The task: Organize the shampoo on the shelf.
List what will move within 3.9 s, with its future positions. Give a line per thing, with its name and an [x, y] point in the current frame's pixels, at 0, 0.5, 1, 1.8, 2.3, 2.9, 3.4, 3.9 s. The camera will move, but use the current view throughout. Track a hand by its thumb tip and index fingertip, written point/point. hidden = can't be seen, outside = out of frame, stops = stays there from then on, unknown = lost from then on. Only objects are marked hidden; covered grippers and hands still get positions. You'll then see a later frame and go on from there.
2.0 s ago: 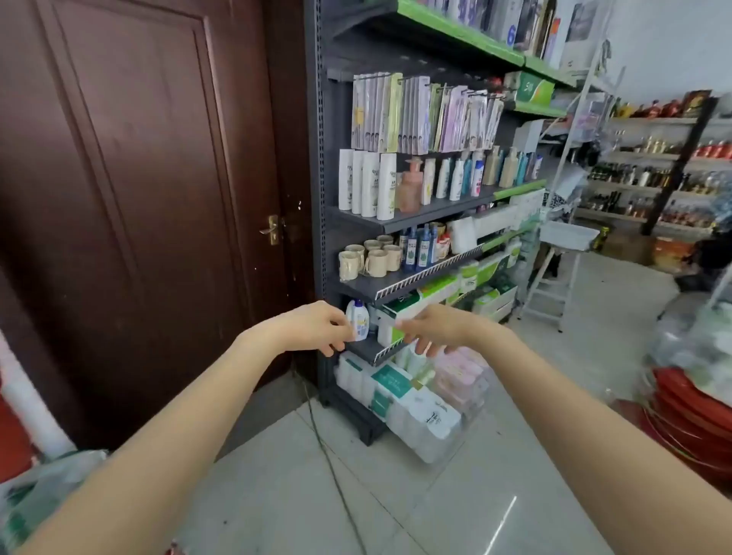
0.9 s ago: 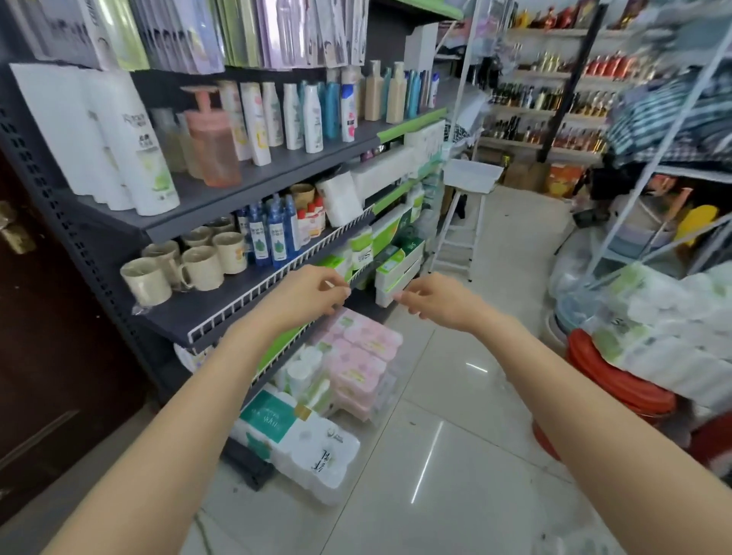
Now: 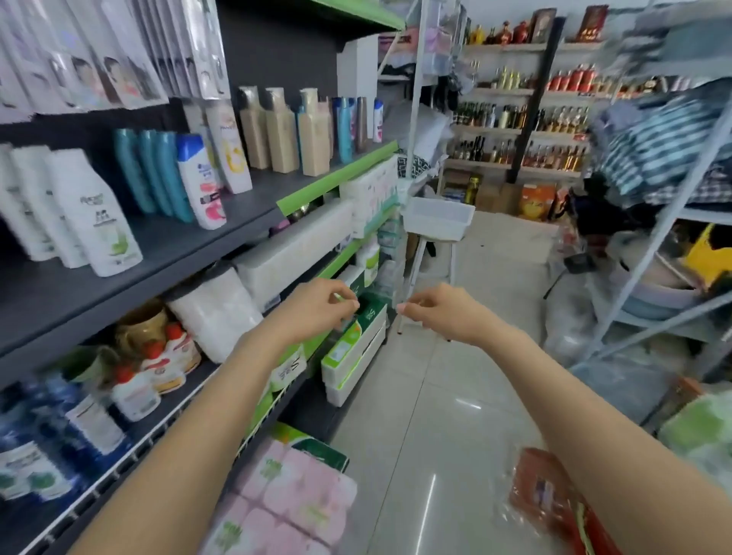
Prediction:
left hand: [358, 303]/[362, 305] [429, 207]/[427, 210] [425, 162]/[425, 165] [404, 128]/[405, 128] [383, 119]/[377, 112] [382, 117]/[375, 115] [389, 113]/[382, 111] [393, 117]/[379, 106]
right hand: [395, 301]/[401, 309] [457, 211]/[456, 220] [441, 162]/[441, 170] [414, 129]/[411, 134] [388, 114]/[385, 117] [380, 109]/[376, 105] [384, 95]/[381, 96] [384, 98]/[381, 99]

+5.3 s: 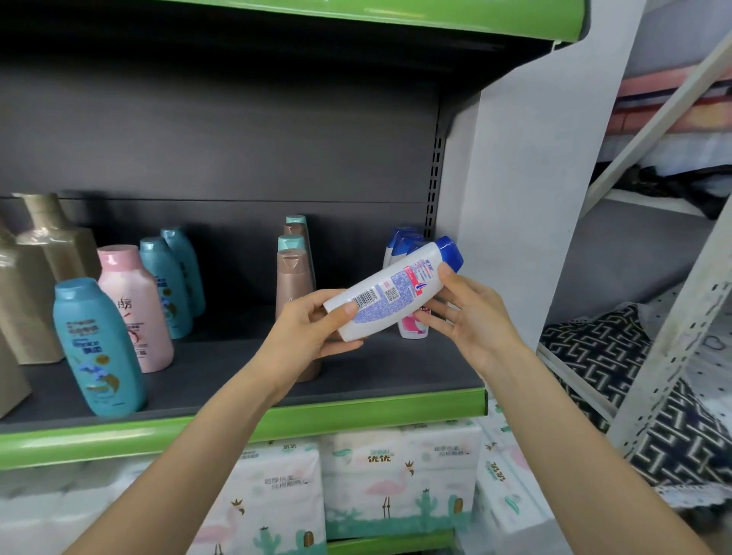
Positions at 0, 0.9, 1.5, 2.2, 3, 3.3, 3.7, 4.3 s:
white Head & Shoulders bottle with blue cap: [391, 292] [417, 292] [426, 301] [428, 314] [430, 320] stops
white Head & Shoulders bottle with blue cap: [412, 277] [412, 277] [412, 277] [412, 277] [412, 277] [410, 281] [410, 279] [394, 240]
left hand: [354, 304]/[363, 294] [425, 346]/[400, 301] [426, 290]/[420, 238] [433, 300]/[426, 251] [401, 248]/[403, 237] [412, 253]/[407, 244] [411, 253]/[404, 244] [400, 235]/[384, 196]
right hand: [436, 269]/[423, 276] [422, 278]/[422, 269] [434, 284]/[426, 260] [438, 295]/[434, 274] [461, 235]/[454, 232] [429, 243]/[423, 238] [422, 247]/[414, 236] [415, 181]/[413, 174]

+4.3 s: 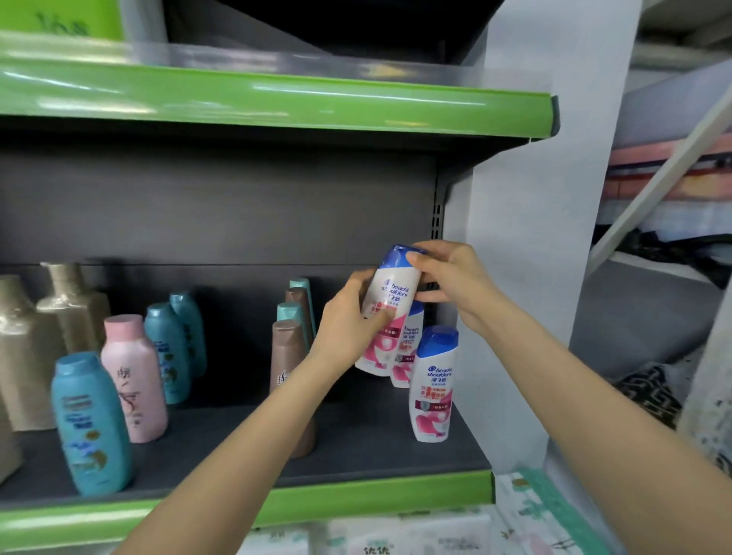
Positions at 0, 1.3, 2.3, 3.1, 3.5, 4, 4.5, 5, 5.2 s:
white Head & Shoulders bottle with blue cap: [388, 311] [369, 365] [374, 362] [378, 349] [384, 343] [400, 312] [411, 342] [410, 353] [410, 354]
left hand: [394, 307]/[379, 268] [349, 392]/[356, 363] [356, 388]/[363, 356] [383, 389]/[364, 323] [393, 327]/[383, 274] [398, 305]/[393, 263] [411, 325]/[410, 300] [410, 334]/[410, 317] [410, 323]/[408, 316]
right hand: [407, 255]/[407, 246] [402, 311]/[409, 310] [384, 318]/[389, 329] [395, 315]/[401, 287] [395, 312]/[400, 268] [417, 279]/[415, 259] [429, 312]/[426, 298] [433, 323]/[424, 309] [438, 315]/[429, 307]

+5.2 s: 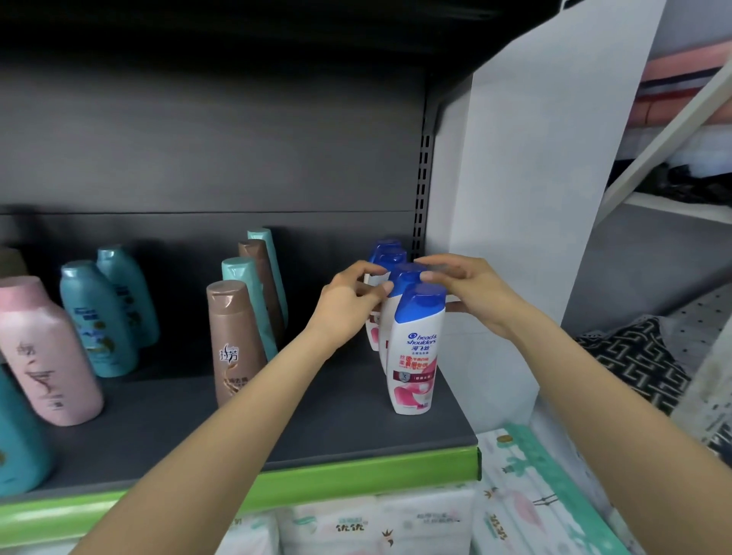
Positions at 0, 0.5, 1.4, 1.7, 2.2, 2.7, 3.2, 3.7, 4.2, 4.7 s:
white Head & Shoulders bottle with blue cap: [390, 316] [392, 332] stops
white Head & Shoulders bottle with blue cap: [379, 286] [379, 296] [358, 260] [339, 285] [326, 331] [322, 325] [322, 320] [323, 313] [324, 320] [313, 325]
left hand: [389, 281]/[388, 272] [382, 266]/[375, 252] [355, 221]/[343, 204] [337, 228]/[332, 210] [323, 356]/[313, 312] [301, 343]/[302, 300] [321, 389]/[298, 302] [306, 383]/[301, 330] [282, 356]/[297, 337] [299, 336]/[302, 314]
right hand: [423, 271]/[413, 262] [403, 253]/[398, 248] [369, 206]/[365, 191] [349, 217]/[353, 202] [356, 240]/[365, 247] [337, 285]/[337, 275] [343, 272]/[355, 270] [351, 263]/[364, 251] [352, 272]/[354, 263] [339, 268]/[339, 256]

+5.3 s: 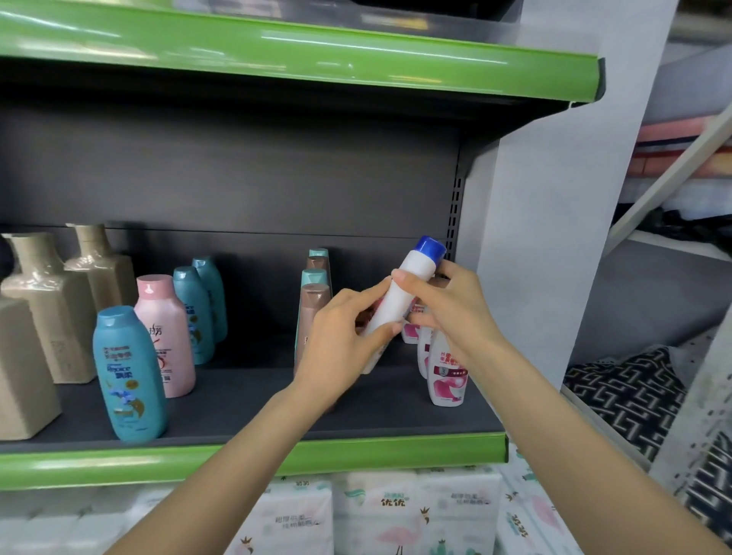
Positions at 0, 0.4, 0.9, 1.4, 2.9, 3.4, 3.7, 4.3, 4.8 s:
white Head & Shoulders bottle with blue cap: [397, 302] [399, 316] [402, 292] [399, 279] [410, 320] stops
white Head & Shoulders bottle with blue cap: [409, 331] [409, 331] [409, 331] [409, 331] [409, 331] [408, 291] [411, 283] [411, 242] [411, 285]
left hand: [399, 319]/[391, 269] [415, 327]/[397, 253] [416, 255]/[396, 225] [418, 255]/[406, 224] [404, 258]/[406, 263] [410, 275]/[410, 263] [412, 265]/[408, 253] [408, 207]/[402, 191] [413, 318]/[400, 251]
right hand: [394, 273]/[407, 263] [408, 278]/[408, 258] [418, 245]/[409, 234] [427, 237]/[422, 220] [445, 257]/[440, 255] [428, 263]/[421, 258] [430, 255]/[421, 249] [423, 207]/[419, 191] [443, 229]/[442, 224]

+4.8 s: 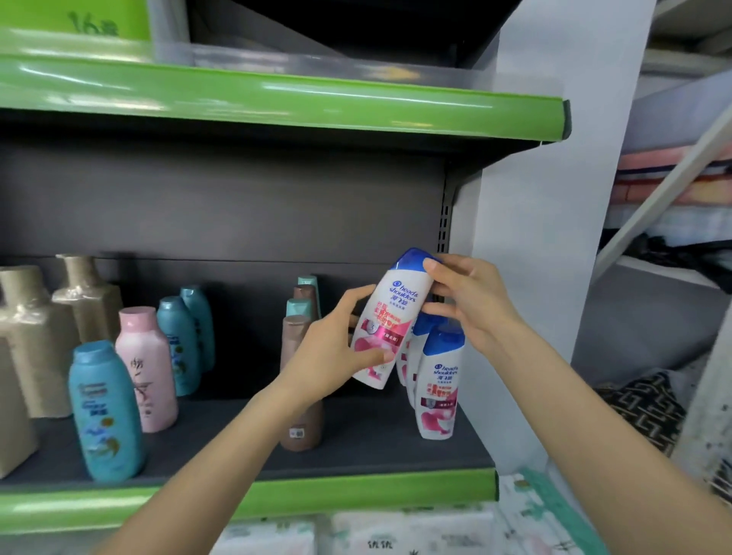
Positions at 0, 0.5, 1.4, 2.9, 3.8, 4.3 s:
white Head & Shoulders bottle with blue cap: [391, 318] [370, 323] [383, 308] [412, 299] [400, 259] [418, 283]
left hand: [394, 352]/[380, 284] [362, 364]/[356, 291] [371, 329]/[362, 294] [387, 343]/[381, 287] [383, 277]/[379, 254] [405, 305]/[413, 293]
right hand: [423, 261]/[424, 256] [420, 277]/[411, 284] [432, 270]/[424, 262] [438, 272]/[438, 258] [404, 250]/[410, 239] [408, 274]/[419, 268]

